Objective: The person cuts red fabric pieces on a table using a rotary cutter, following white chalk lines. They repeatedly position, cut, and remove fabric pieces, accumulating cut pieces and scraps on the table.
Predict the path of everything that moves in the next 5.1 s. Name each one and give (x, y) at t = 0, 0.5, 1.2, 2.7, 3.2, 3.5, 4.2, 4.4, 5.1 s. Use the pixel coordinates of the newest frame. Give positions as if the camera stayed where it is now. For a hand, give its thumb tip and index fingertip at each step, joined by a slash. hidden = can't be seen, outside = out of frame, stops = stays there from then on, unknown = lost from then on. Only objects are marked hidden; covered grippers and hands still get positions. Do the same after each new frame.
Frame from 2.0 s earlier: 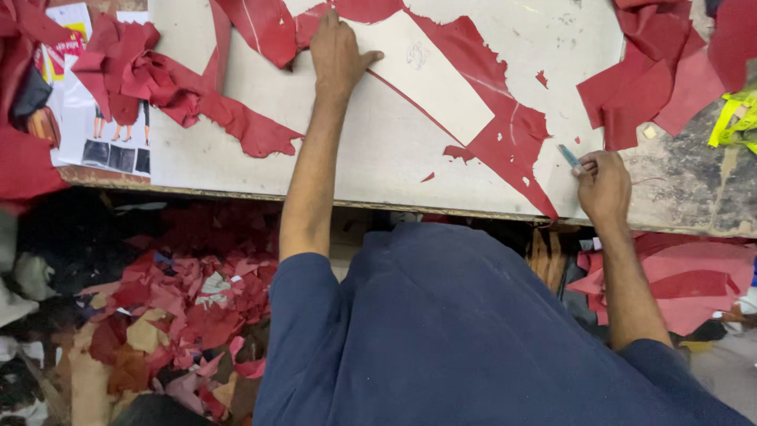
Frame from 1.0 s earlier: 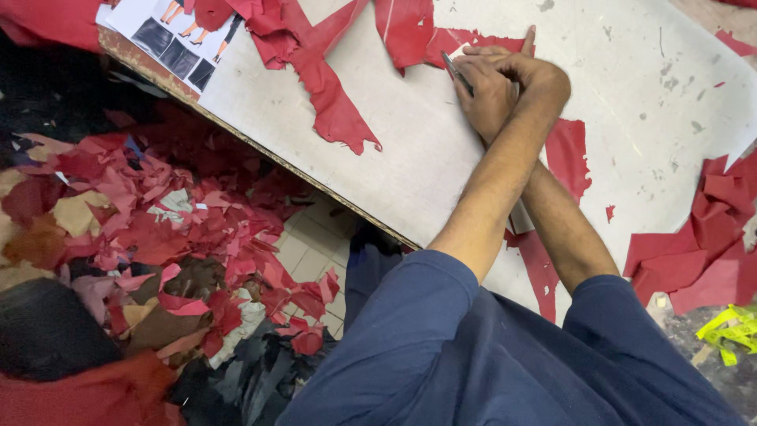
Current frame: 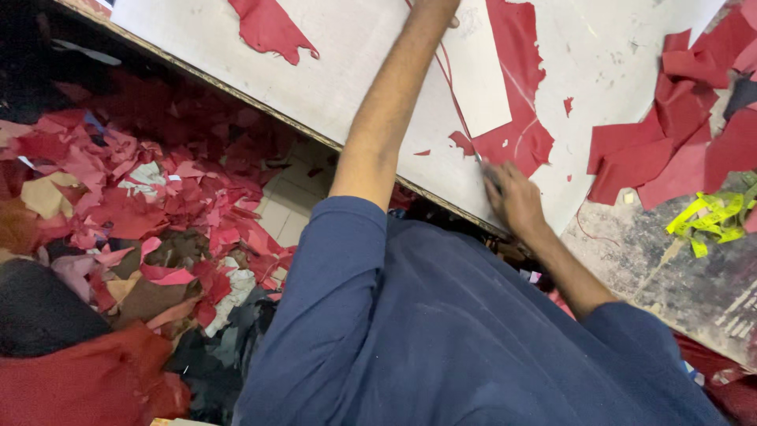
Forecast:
teal cutting knife: (488, 175) (462, 86) outside outside outside outside (477, 136) (474, 136) (483, 140)
cream card pattern template: (475, 62) (475, 62) (475, 62) (475, 62) (475, 62) (475, 62) (458, 35) (457, 35) (456, 29)
tapered red leather panel: hidden hidden hidden hidden hidden hidden (462, 67) (469, 69) (459, 22)
thin red leather trimming: (447, 71) (447, 71) (447, 71) (447, 71) (447, 71) (447, 71) (440, 50) stops
right hand: (487, 180)/(486, 164) (476, 180)/(473, 161) outside outside outside outside (465, 132)/(490, 113) (463, 131)/(489, 112) (474, 134)/(498, 118)

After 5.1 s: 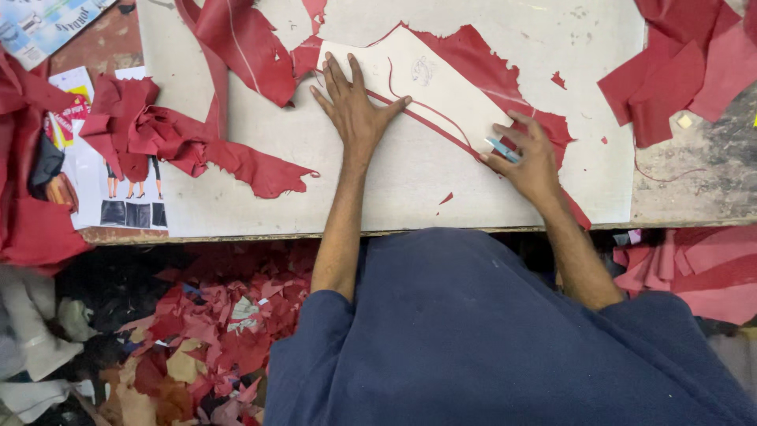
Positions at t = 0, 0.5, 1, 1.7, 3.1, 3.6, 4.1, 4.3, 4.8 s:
teal cutting knife: (503, 150) (542, 78) (416, 28) (484, 81) (537, 139) (602, 68) (621, 204) (643, 246) (561, 145)
cream card pattern template: (423, 83) (422, 82) (415, 78) (415, 78) (415, 78) (415, 78) (415, 78) (418, 85) outside
tapered red leather panel: (426, 122) (416, 101) (393, 86) stops
ragged pointed red leather offcut: (515, 104) (518, 115) (511, 118) (511, 118) (511, 118) (511, 118) (548, 154) hidden hidden
thin red leather trimming: (420, 104) (443, 112) (409, 87) (409, 87) (409, 87) (409, 87) (409, 87) (369, 79) (408, 3)
left hand: (410, 103)/(352, 55) (437, 102)/(389, 45) (452, 100)/(402, 36) (458, 103)/(401, 36) (496, 168)/(476, 93) (495, 170)/(477, 95) (464, 151)/(450, 94) (428, 127)/(414, 88) (467, 40)/(477, 2)
right hand: (492, 150)/(506, 124) (541, 86)/(542, 68) (422, 35)/(415, 19) (483, 93)/(478, 78) (534, 164)/(513, 161) (567, 123)/(547, 116) (572, 214)/(568, 210) (588, 261)/(580, 256) (598, 143)/(609, 113)

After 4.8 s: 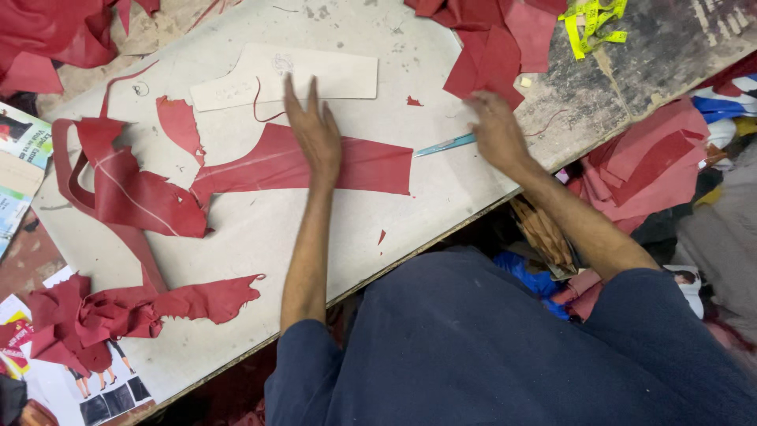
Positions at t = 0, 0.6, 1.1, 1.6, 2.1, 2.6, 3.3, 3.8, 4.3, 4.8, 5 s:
tapered red leather panel: (302, 163) (302, 163) (302, 163) (302, 163) (293, 155) (356, 162) (575, 215) (635, 164) hidden hidden hidden
pink suede panel: (532, 35) outside (567, 16) (336, 160) (315, 160) (361, 166) (575, 216) (646, 154) (646, 154) hidden hidden
bunch of red leather rectangles: (479, 47) (479, 47) (479, 47) (479, 47) (479, 47) (479, 47) (479, 47) (479, 47) (479, 47) outside (399, 8)
thin red leather trimming: (259, 109) (283, 120) stops
left hand: (327, 106)/(315, 78) (515, 153)/(519, 135) (521, 92)/(499, 67) (284, 160)/(264, 159) (259, 164)/(236, 154) (328, 180)/(330, 170) (610, 147)/(630, 145) (577, 146)/(600, 128) (355, 206)/(338, 201) (262, 250)/(239, 245) (182, 236)/(156, 239)
right hand: (473, 127)/(465, 103) outside (554, 27)/(555, 25) (388, 209)/(373, 171) (370, 216)/(358, 178) (420, 214)/(425, 180) (562, 249)/(558, 247) (613, 194)/(644, 186) (527, 139)/(518, 111) (446, 17)/(429, 5) (334, 137)/(313, 134)

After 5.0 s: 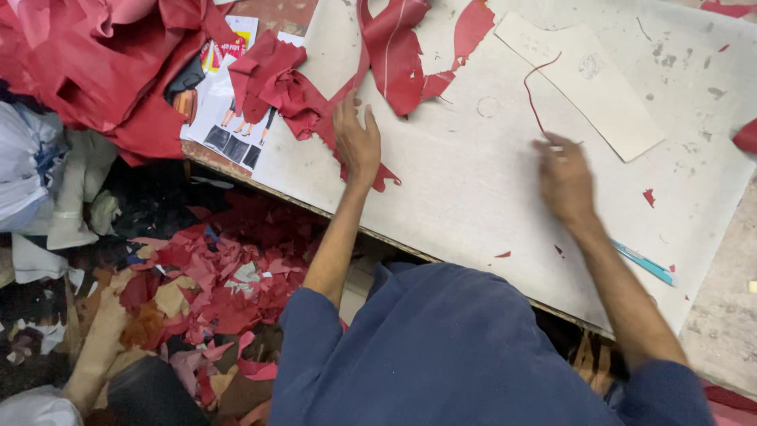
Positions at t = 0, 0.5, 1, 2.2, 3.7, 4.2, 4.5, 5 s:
teal cutting knife: (641, 262) (641, 262) (641, 262) (543, 242) (547, 257) (523, 272) (488, 276) (399, 256)
chalk-lined red leather remnant with strap: (396, 59) (471, 119) (497, 191) (497, 192) (468, 253) (479, 278) (395, 250) (367, 221)
crumpled ragged red leather scrap: (290, 97) (290, 97) (290, 97) (290, 97) (290, 97) (347, 167) (349, 160) (320, 130)
left hand: (374, 108)/(359, 91) (487, 174)/(488, 172) (467, 185)/(462, 168) (478, 168)/(477, 131) (438, 205)/(439, 201) (433, 304)/(439, 299) (369, 251)/(374, 245) (359, 185)/(374, 170)
right hand: (546, 163)/(537, 144) (486, 178)/(496, 165) (542, 277)/(567, 265) (546, 251)/(541, 244) (553, 259)/(552, 245) (524, 271)/(523, 259) (490, 281)/(494, 275) (397, 254)/(403, 247)

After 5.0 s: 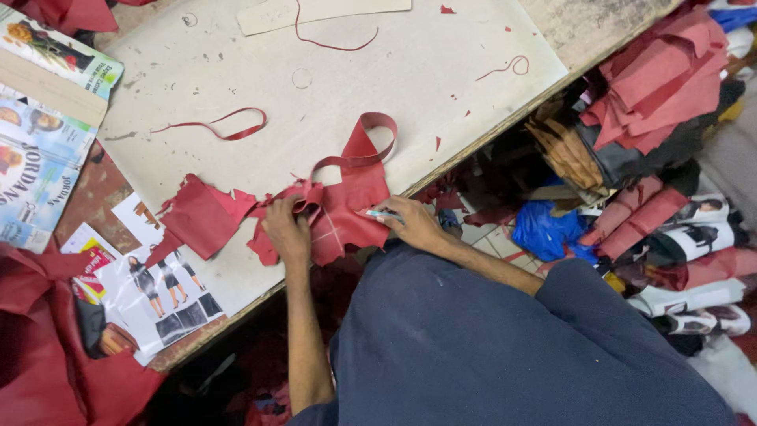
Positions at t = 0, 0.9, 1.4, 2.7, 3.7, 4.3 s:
teal cutting knife: (382, 214) (435, 304) (463, 264) (363, 193) (374, 80) (397, 126)
chalk-lined red leather remnant with strap: (337, 225) (309, 239) (347, 213) (371, 198) hidden hidden
crumpled ragged red leather scrap: (231, 215) (261, 211) (277, 219) (289, 214) (291, 116) (342, 144)
forked red leather offcut: hidden hidden hidden hidden (303, 242) (287, 236)
left hand: (302, 216)/(297, 194) (270, 215)/(265, 202) (337, 240)/(338, 227) (313, 237)/(307, 231) (257, 194)/(264, 185) (310, 194)/(297, 196)
right hand: (381, 218)/(377, 209) (431, 309)/(443, 306) (457, 267)/(465, 256) (346, 212)/(328, 181) (342, 62)/(357, 73) (388, 128)/(391, 116)

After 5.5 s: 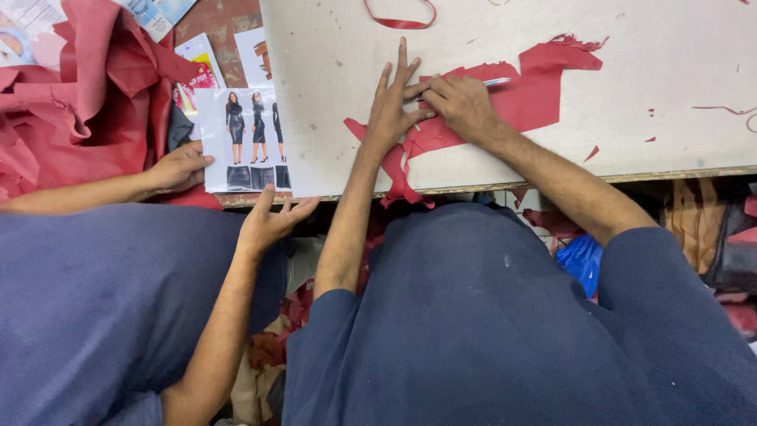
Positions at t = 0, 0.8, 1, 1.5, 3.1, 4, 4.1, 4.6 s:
teal cutting knife: (473, 86) (487, 120) (491, 128) (487, 127) (457, 165) outside outside hidden
crumpled ragged red leather scrap: (485, 109) (485, 109) (485, 109) (485, 109) (485, 109) outside hidden hidden
frayed red leather edge offcut: (556, 57) (556, 57) (556, 57) (556, 57) (528, 67) (674, 137) (689, 163) (560, 52)
forked red leather offcut: (390, 166) (390, 166) (390, 166) (390, 166) (390, 166) (390, 166) (390, 166) (381, 128)
left hand: (438, 116)/(404, 47) (423, 110)/(410, 48) (422, 139)/(421, 93) (429, 145)/(426, 93) (448, 92)/(449, 80) (674, 153)/(676, 151) (682, 170)/(683, 165) (419, 139)/(391, 128)
right hand: (434, 101)/(431, 98) (565, 90)/(557, 93) (454, 142)/(441, 136) (444, 146)/(439, 140) (469, 168)/(462, 153) outside outside (586, 104)/(603, 25)

